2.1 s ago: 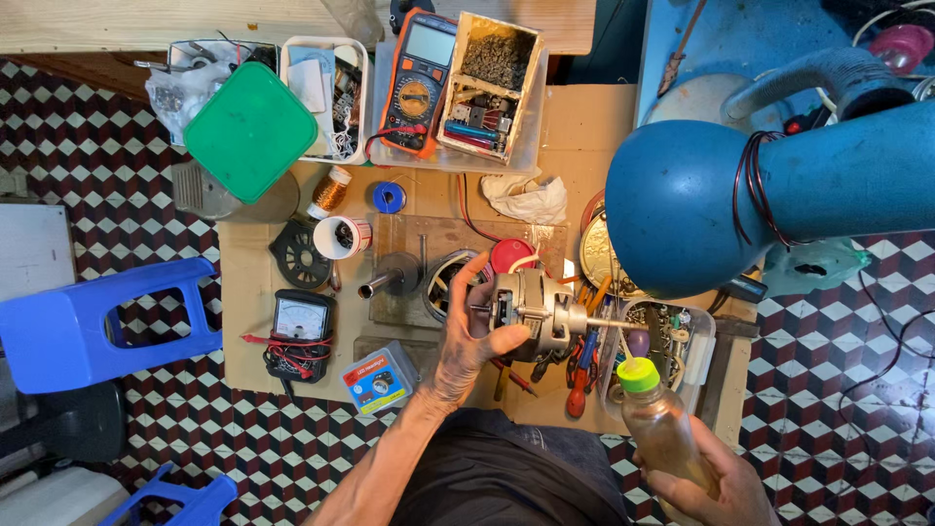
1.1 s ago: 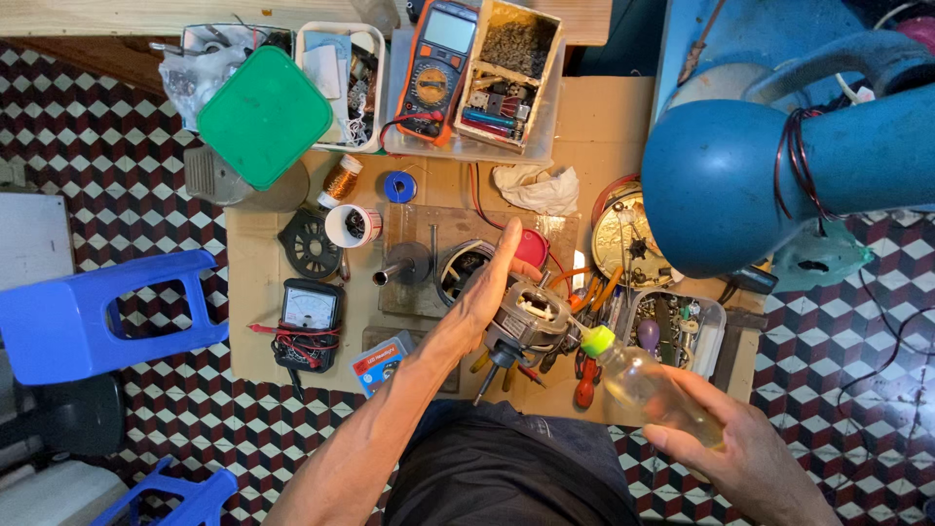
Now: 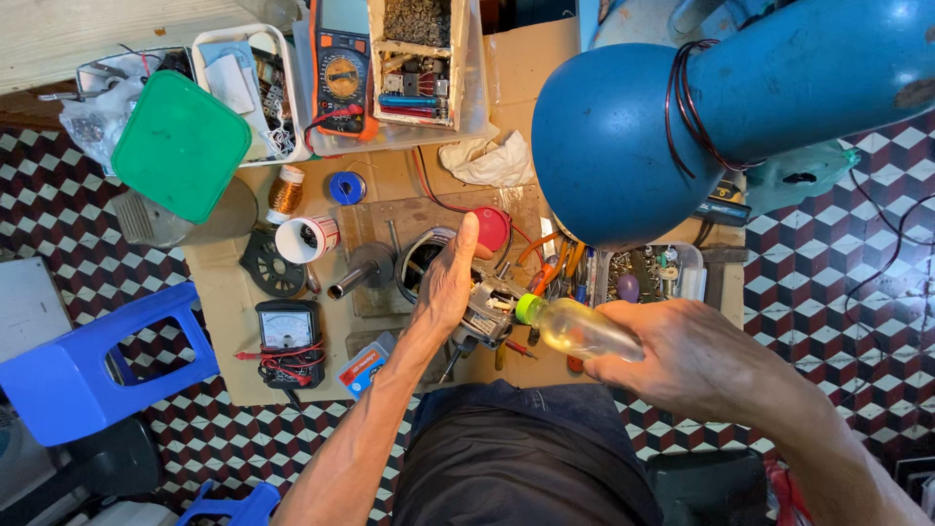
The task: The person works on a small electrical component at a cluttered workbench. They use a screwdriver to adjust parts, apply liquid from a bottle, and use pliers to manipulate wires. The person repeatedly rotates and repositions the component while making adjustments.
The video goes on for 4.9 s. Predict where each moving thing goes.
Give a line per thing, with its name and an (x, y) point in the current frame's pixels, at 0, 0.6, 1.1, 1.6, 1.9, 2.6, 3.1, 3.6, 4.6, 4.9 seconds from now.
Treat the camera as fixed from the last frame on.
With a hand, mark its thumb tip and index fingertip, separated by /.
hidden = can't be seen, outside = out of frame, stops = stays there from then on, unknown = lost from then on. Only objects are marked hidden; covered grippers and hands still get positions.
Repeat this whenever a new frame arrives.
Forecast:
metal fan motor with shaft: (484, 311) (481, 315) (480, 318) (479, 317) (479, 314) (480, 308) (481, 317) (479, 317) (460, 306) (465, 281)
clear oil bottle with green cap: (580, 330) (566, 329) (559, 331) (556, 330) (599, 340) (594, 344) (602, 343) (599, 342) (707, 344) (747, 336)
left hand: (462, 221)/(486, 257) (461, 230)/(481, 262) (453, 232)/(484, 267) (454, 236)/(476, 265) (444, 240)/(465, 258) (446, 259)/(466, 257) (452, 289)/(470, 268) (448, 285)/(468, 268) (388, 251)/(434, 250) (382, 234)/(454, 241)
right hand: (590, 363)/(606, 350) (574, 358)/(612, 352) (570, 362)/(604, 353) (565, 362)/(598, 349) (607, 381)/(618, 350) (599, 381)/(609, 352) (620, 377)/(622, 349) (618, 376)/(624, 334) (710, 362)/(707, 329) (740, 368)/(733, 316)

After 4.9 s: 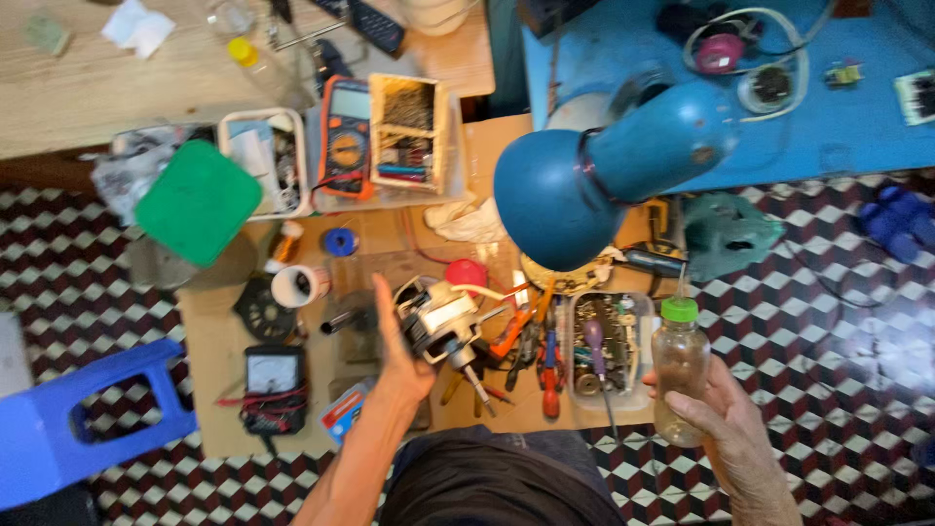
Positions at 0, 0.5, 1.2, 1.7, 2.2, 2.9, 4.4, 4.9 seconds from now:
metal fan motor with shaft: (440, 321) (433, 288) (465, 292) (462, 296) (456, 302) (451, 301) (450, 324) (452, 338)
clear oil bottle with green cap: (681, 371) (596, 391) (544, 334) (526, 332) (512, 340) (550, 355) (779, 120) (779, 120)
left hand: (370, 279)/(431, 287) (382, 264)/(436, 250) (429, 272)/(479, 258) (422, 282)/(472, 267) (420, 287)/(467, 274) (415, 284)/(451, 271) (404, 303)/(446, 296) (404, 309)/(446, 304)
right hand: (674, 397)/(671, 357) (598, 412)/(611, 375) (547, 355)/(590, 368) (531, 355)/(581, 368) (537, 354)/(567, 382) (560, 383)/(571, 365) (527, 365)/(525, 350) (526, 387)/(521, 397)

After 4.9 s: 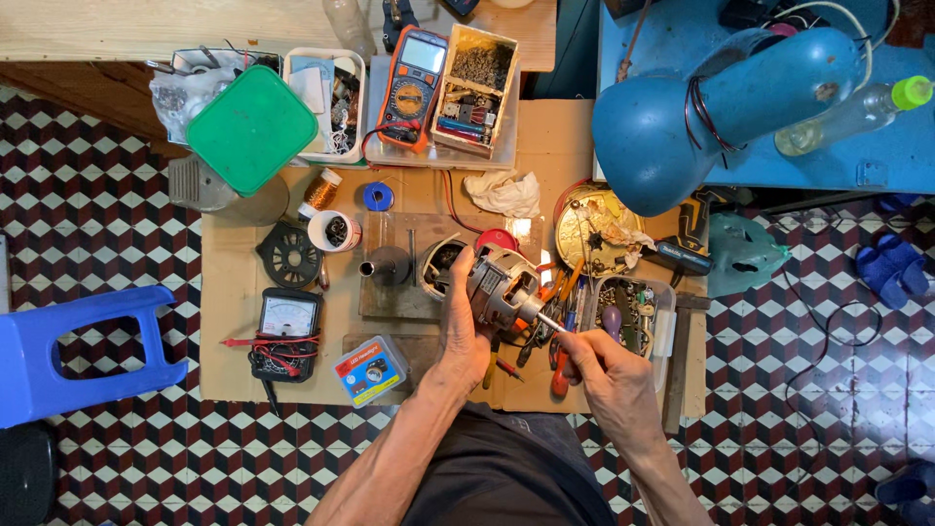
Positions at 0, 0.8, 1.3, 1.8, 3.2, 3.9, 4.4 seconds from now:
right hand: (571, 341)/(561, 353) (589, 320)/(586, 368) (584, 355)/(589, 345) (578, 350)/(580, 349) (601, 341)/(577, 366) (562, 352)/(554, 368) (565, 345)/(541, 374)

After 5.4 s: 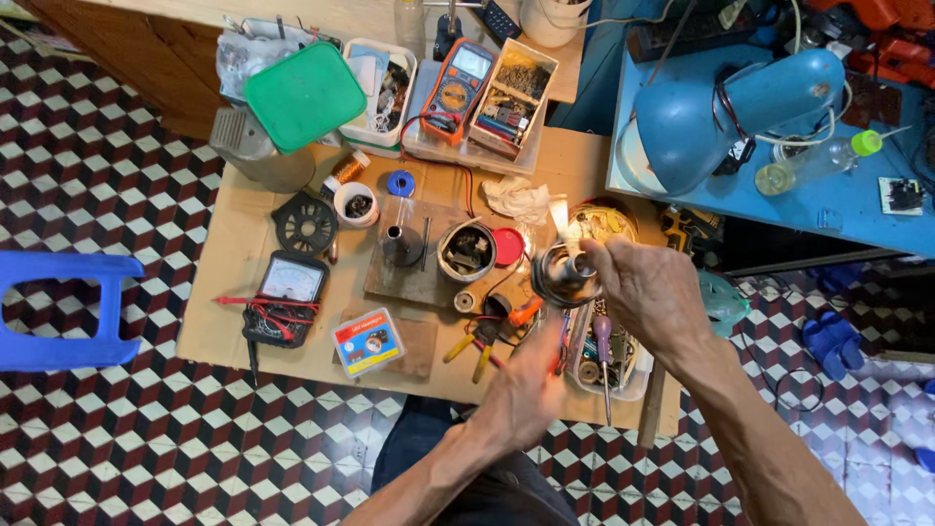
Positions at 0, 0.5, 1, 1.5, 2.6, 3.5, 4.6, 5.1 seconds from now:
metal fan motor with shaft: (564, 273) (581, 298) (598, 333) (615, 371) (573, 342) (572, 381) (565, 349) (549, 343)
left hand: (549, 378)/(551, 300) (516, 435)/(544, 410) (512, 457)/(541, 431) (524, 381)/(534, 359) (515, 435)/(524, 406) (584, 399)/(598, 361) (500, 341)/(488, 337) (507, 314)/(570, 330)
right hand: (591, 244)/(616, 279) (624, 277)/(651, 307) (641, 310)/(668, 343) (657, 361)/(684, 381) (604, 342)/(610, 323) (596, 385)/(630, 395) (589, 338)/(623, 363) (592, 355)/(622, 362)

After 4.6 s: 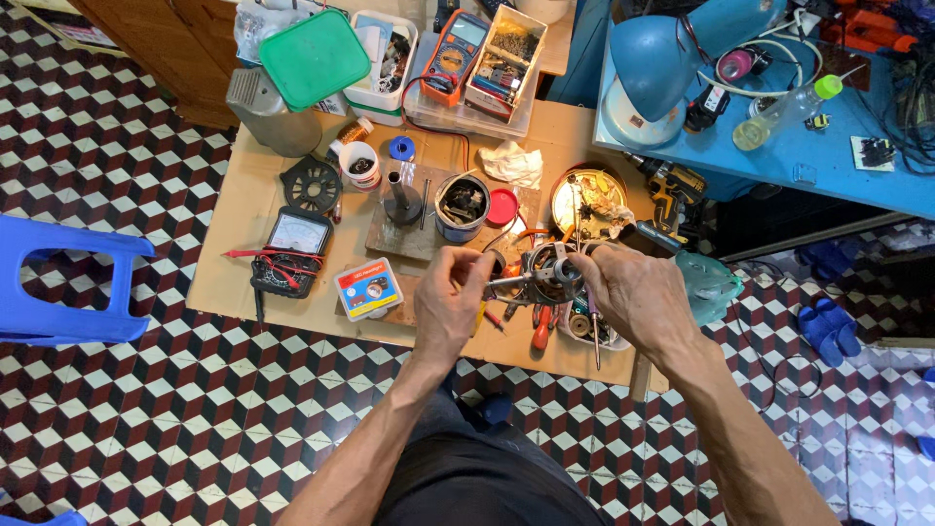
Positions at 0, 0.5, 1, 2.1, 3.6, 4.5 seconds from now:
metal fan motor with shaft: (552, 273) (538, 265) (532, 247) (531, 212) (532, 196) (530, 205)
left hand: (492, 265)/(481, 268) (498, 241)/(559, 263) (517, 217)/(529, 225) (522, 188)/(524, 198) (537, 167)/(519, 176) (533, 180)/(517, 180)
right hand: (574, 260)/(607, 285) (576, 267)/(604, 276) (601, 271)/(589, 304) (591, 265)/(577, 289) (600, 238)/(582, 254) (592, 237)/(577, 265)

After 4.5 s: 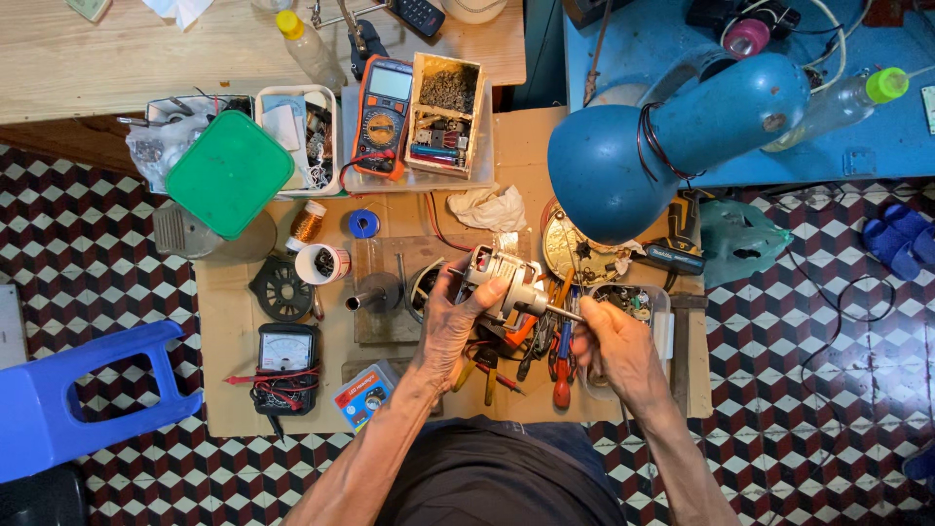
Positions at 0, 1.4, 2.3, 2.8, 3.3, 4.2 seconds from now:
metal fan motor with shaft: (505, 288) (433, 355) (438, 290) stops
left hand: (496, 287)/(484, 257) (415, 334)/(427, 344) (387, 303)/(394, 315) (438, 323)/(448, 323) (416, 329)/(414, 322) (454, 318)/(459, 256)
right hand: (588, 305)/(577, 336) (514, 359)/(515, 388) (507, 289)/(503, 318) (512, 282)/(507, 310) (506, 268)/(519, 309) (495, 296)/(495, 316)

